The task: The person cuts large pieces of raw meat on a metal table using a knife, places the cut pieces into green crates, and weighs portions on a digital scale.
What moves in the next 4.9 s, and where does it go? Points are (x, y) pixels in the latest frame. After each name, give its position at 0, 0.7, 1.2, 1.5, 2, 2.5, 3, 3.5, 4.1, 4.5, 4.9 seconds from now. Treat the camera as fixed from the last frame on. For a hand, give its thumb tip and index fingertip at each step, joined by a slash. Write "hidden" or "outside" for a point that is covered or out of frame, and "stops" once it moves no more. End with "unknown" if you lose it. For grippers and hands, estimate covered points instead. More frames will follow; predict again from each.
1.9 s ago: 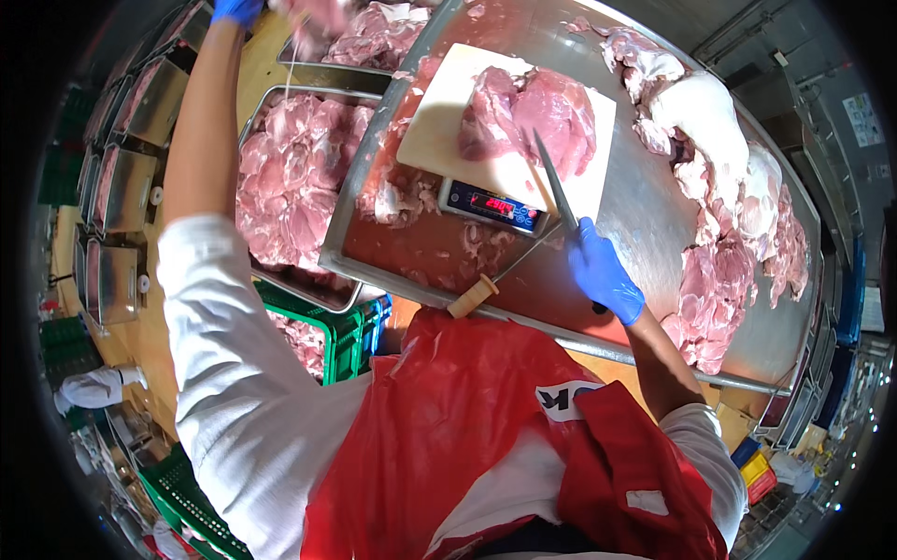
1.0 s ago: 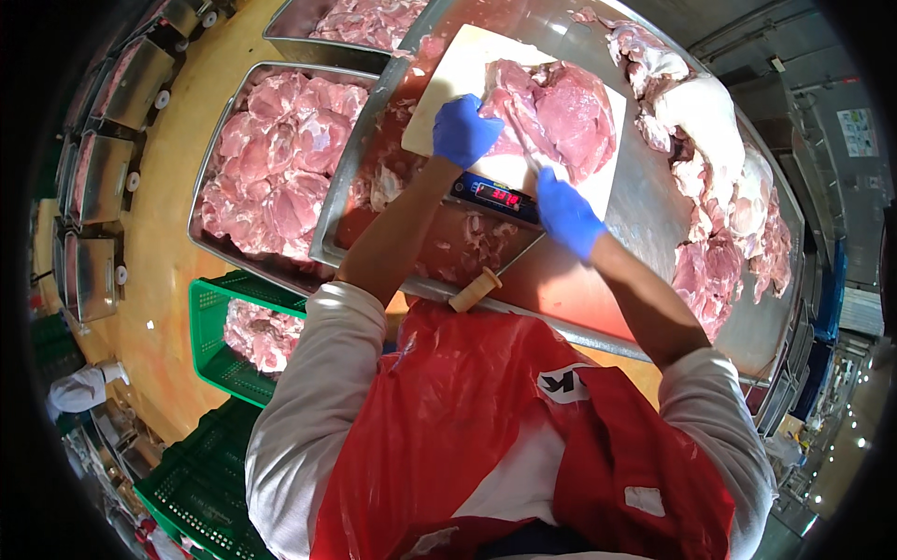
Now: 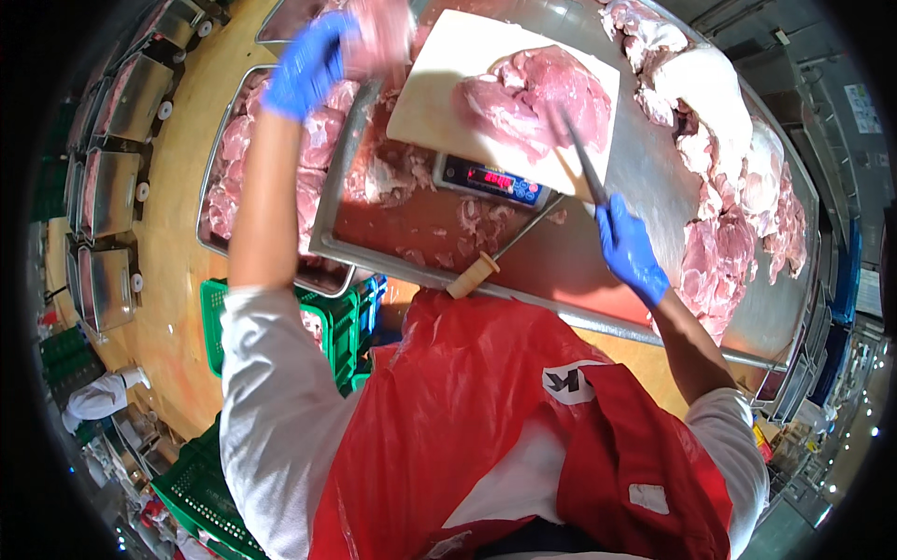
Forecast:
long knife with black handle: (591, 179) (557, 68) (588, 71) (510, 100) (564, 201) (494, 122) (578, 181) (616, 63) (575, 139) (632, 118) (598, 102)
small pink meat trimming: hidden hidden hidden hidden hidden (470, 122) (372, 51) hidden hidden hidden hidden
left hand: (349, 22)/(364, 21) (532, 134)/(496, 73) (485, 123)/(482, 101) (483, 124)/(478, 110) (483, 111)/(473, 91) (471, 118)/(462, 111) (351, 26)/(363, 25) (560, 126)/(511, 62) (532, 62)/(559, 42) (507, 109)/(510, 73) (497, 83)/(488, 80)
right hand: (604, 213)/(608, 210) (556, 82)/(550, 80) (580, 82)/(585, 83) (506, 128)/(521, 123) (571, 241)/(577, 225) (503, 154)/(508, 140) (578, 211)/(586, 205) (609, 55)/(595, 58) (569, 143)/(559, 134) (624, 125)/(613, 114) (592, 116)/(589, 110)

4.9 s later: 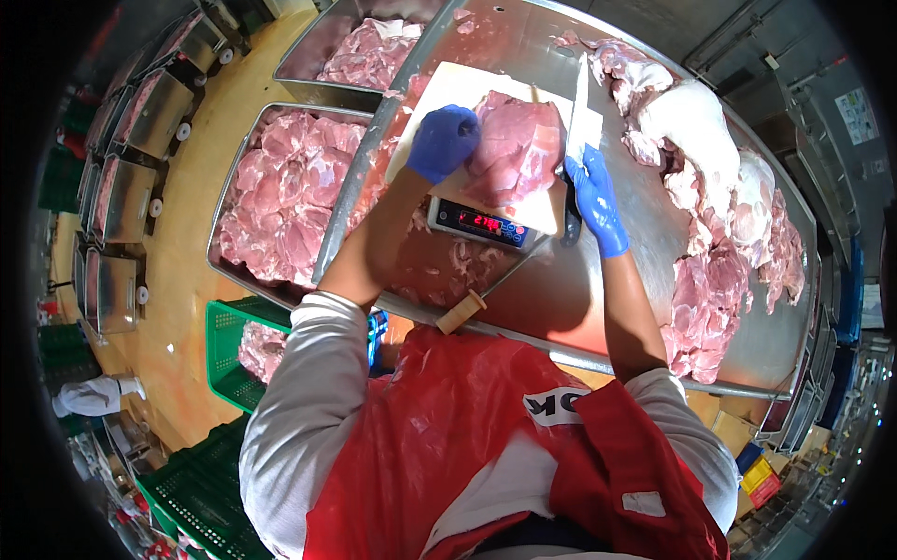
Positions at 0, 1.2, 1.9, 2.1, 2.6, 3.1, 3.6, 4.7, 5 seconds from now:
long knife with black handle: (577, 146) (521, 150) (535, 205) (554, 222) (525, 194) (552, 186) (639, 223) (566, 158) (580, 111)
rounded pink meat portion: (514, 147) (521, 131) (513, 139) (516, 135) (521, 139) (513, 141) (513, 141) (505, 132) (504, 128)
long fatty meat trimming: hidden hidden (468, 166) (457, 165) (459, 166) (346, 108) hidden hidden hidden
left hand: (484, 132)/(476, 129) (503, 175)/(494, 158) (470, 171)/(462, 158) (451, 175)/(450, 168) (441, 167)/(436, 160) (323, 75)/(323, 69) (425, 75)/(422, 66) (475, 102)/(471, 75) (499, 147)/(448, 103)
right hand: (571, 160)/(570, 155) (527, 175)/(536, 169) (551, 226)/(553, 219) (571, 241)/(573, 233) (539, 220)/(542, 213) (552, 213)/(561, 212) (630, 230)/(625, 239) (560, 153)/(549, 149) (575, 109)/(563, 106)

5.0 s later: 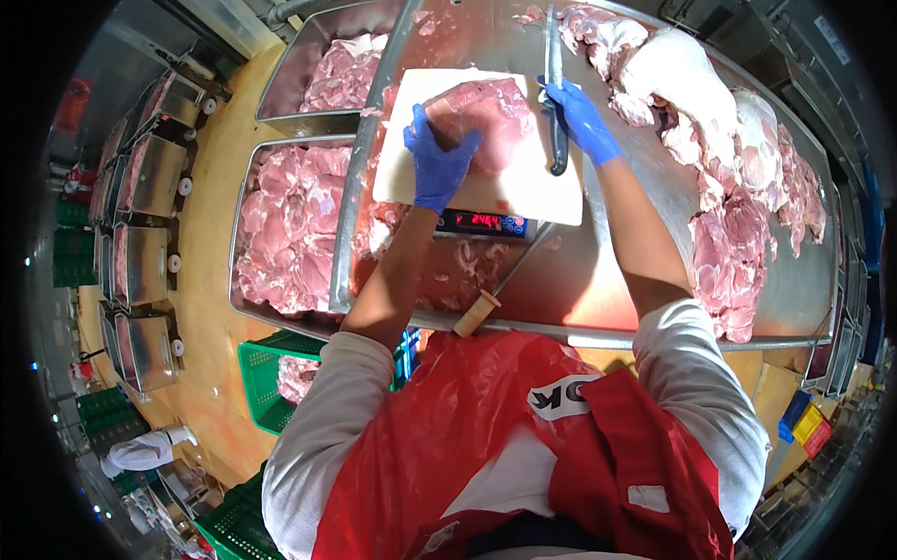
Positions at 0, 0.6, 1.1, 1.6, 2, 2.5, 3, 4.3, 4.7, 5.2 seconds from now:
long knife with black handle: (555, 87) (546, 170) (577, 127) (519, 94) (515, 101) (576, 125) (532, 92) (511, 188) (480, 178) (448, 154)
rounded pink meat portion: (481, 122) (480, 148) (492, 148) (476, 151) (491, 144) (485, 131) (496, 136) (503, 141) (507, 133) (507, 129)
left hand: (479, 143)/(418, 111) (469, 125)/(498, 96) (495, 135)/(494, 96) (447, 142)/(453, 108) (490, 185)/(481, 117) (436, 116)/(440, 81) (448, 140)/(449, 126) (437, 169)/(435, 164) (449, 168)/(444, 173) (439, 172)/(435, 181)
right hand: (548, 86)/(537, 85) (543, 176)/(528, 177) (569, 127)/(555, 125) (509, 93)/(497, 97) (509, 95)/(499, 106) (568, 129)/(557, 131) (527, 98)/(525, 106) (523, 216)/(526, 205) (499, 202)/(500, 192) (468, 185)/(472, 178)

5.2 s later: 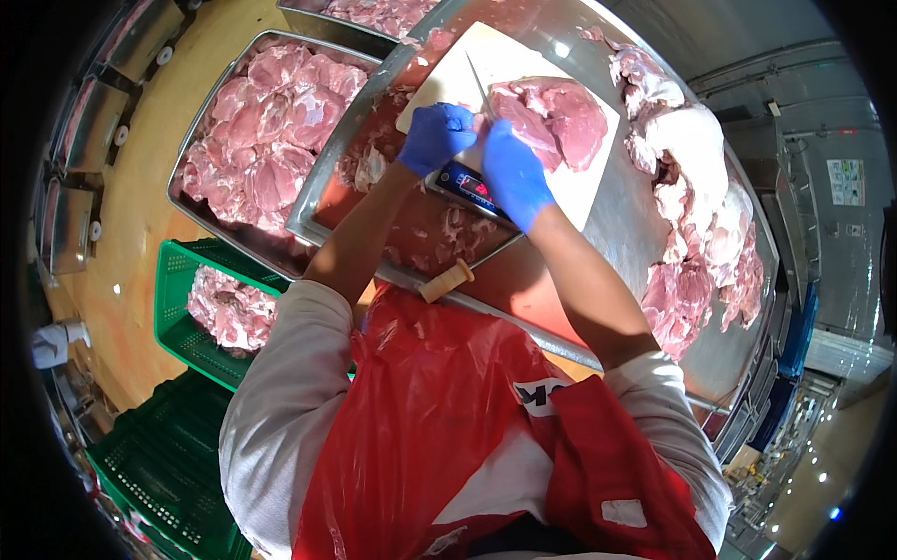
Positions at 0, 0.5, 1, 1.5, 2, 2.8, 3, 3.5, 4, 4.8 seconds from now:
long knife with black handle: (493, 116) (558, 244) (512, 154) (637, 205) (604, 112) (581, 99) (579, 117) (590, 126) (622, 155) (574, 161)
thin pink meat trimming: (479, 126) (470, 129) (448, 127) hidden hidden hidden hidden hidden hidden hidden
left hand: (472, 129)/(463, 135) (472, 128)/(464, 114) (438, 126)/(446, 129) (463, 75)/(449, 54) (548, 127)/(509, 87) (533, 155)/(502, 108) (531, 131)/(506, 85) (520, 149)/(526, 127) (532, 155)/(524, 108) (561, 98)/(558, 87)
right hand: (500, 153)/(504, 148) (562, 269)/(565, 261) (516, 181)/(522, 173) (628, 206)/(623, 213) (605, 105)/(598, 105) (576, 91)/(561, 90) (575, 113)/(561, 111) (587, 119)/(576, 118) (608, 156)/(597, 162) (576, 148)/(565, 155)

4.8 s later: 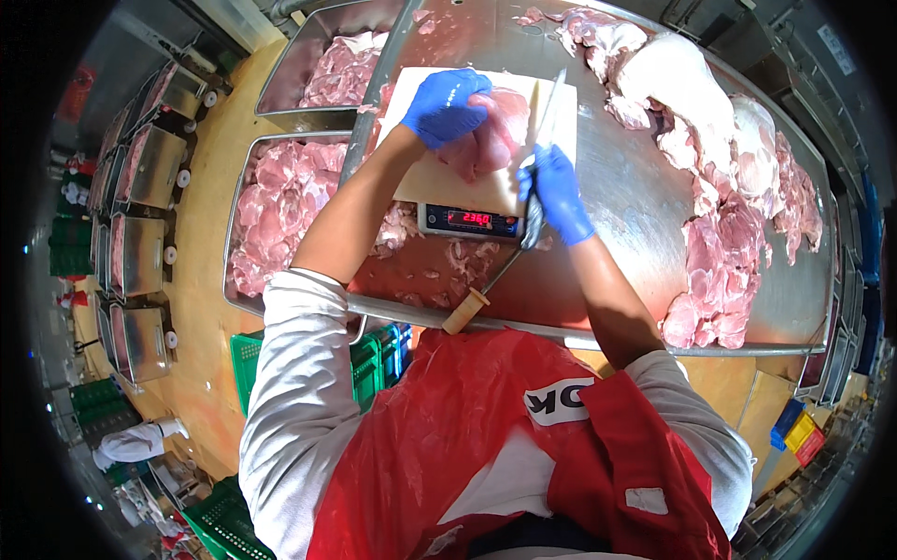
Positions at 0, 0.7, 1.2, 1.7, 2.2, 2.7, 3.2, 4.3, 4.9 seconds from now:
long knife with black handle: (540, 157) (485, 148) (441, 213) (542, 170) (583, 164) (565, 132) (528, 86) (418, 261) (721, 326)
rounded pink meat portion: (484, 136) (474, 134) (461, 144) (461, 144) (477, 145) (476, 106) (479, 109) (281, 293) hidden
pink meat trimming: hidden (488, 98) (452, 77) hidden hidden hidden hidden hidden hidden
left hand: (488, 107)/(483, 97) (491, 100)/(486, 94) (462, 54)/(456, 49) outside (495, 186)/(488, 133) (456, 115)/(477, 89) (438, 106)/(446, 103) (213, 326)/(216, 317) (576, 268)/(591, 259)
right hand: (535, 143)/(530, 154) (474, 121)/(465, 131) (421, 198)/(424, 204) (533, 174)/(528, 169) (575, 160)/(570, 163) (556, 132)/(553, 136) (531, 83)/(524, 84) (401, 241)/(386, 239) (721, 328)/(712, 326)

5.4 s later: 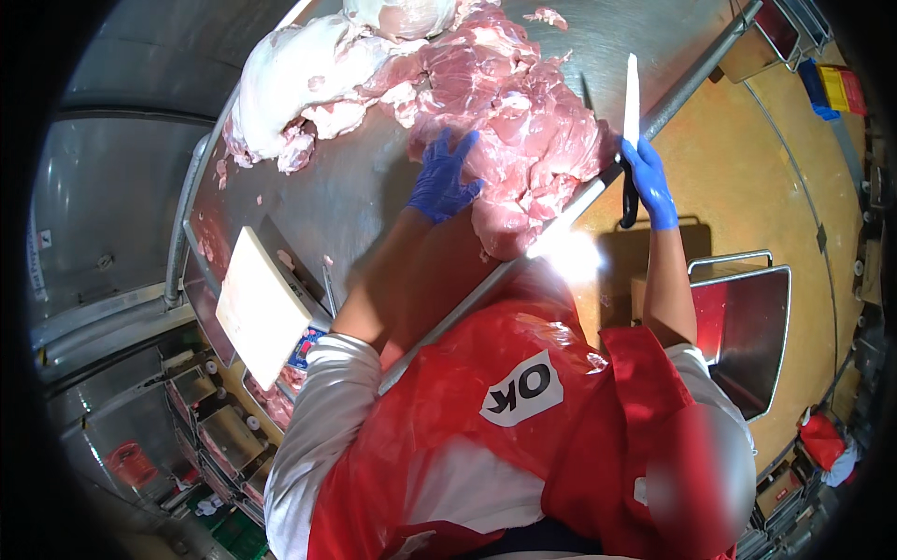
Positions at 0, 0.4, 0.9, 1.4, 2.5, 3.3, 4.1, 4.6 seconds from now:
long knife with black handle: (631, 140) (559, 125) (497, 181) (516, 143) (440, 218) (452, 226) (547, 131) (482, 153)
large boneless meat slab: (516, 140) (493, 128) (429, 178) (414, 191) (387, 207) (400, 220) (409, 224) (413, 216)
left hand: (482, 185)/(470, 135) (479, 188)/(466, 150) (386, 209)/(351, 186) (399, 229)/(388, 186) (467, 235)/(460, 239) (490, 251)/(478, 253) (468, 302)/(458, 303) (504, 188)/(508, 199)
right hand: (624, 141)/(617, 137) (551, 131)/(543, 128) (498, 191)/(496, 185) (508, 149)/(508, 155) (464, 210)/(450, 203) (478, 215)/(476, 207) (561, 125)/(553, 125) (499, 149)/(496, 147)

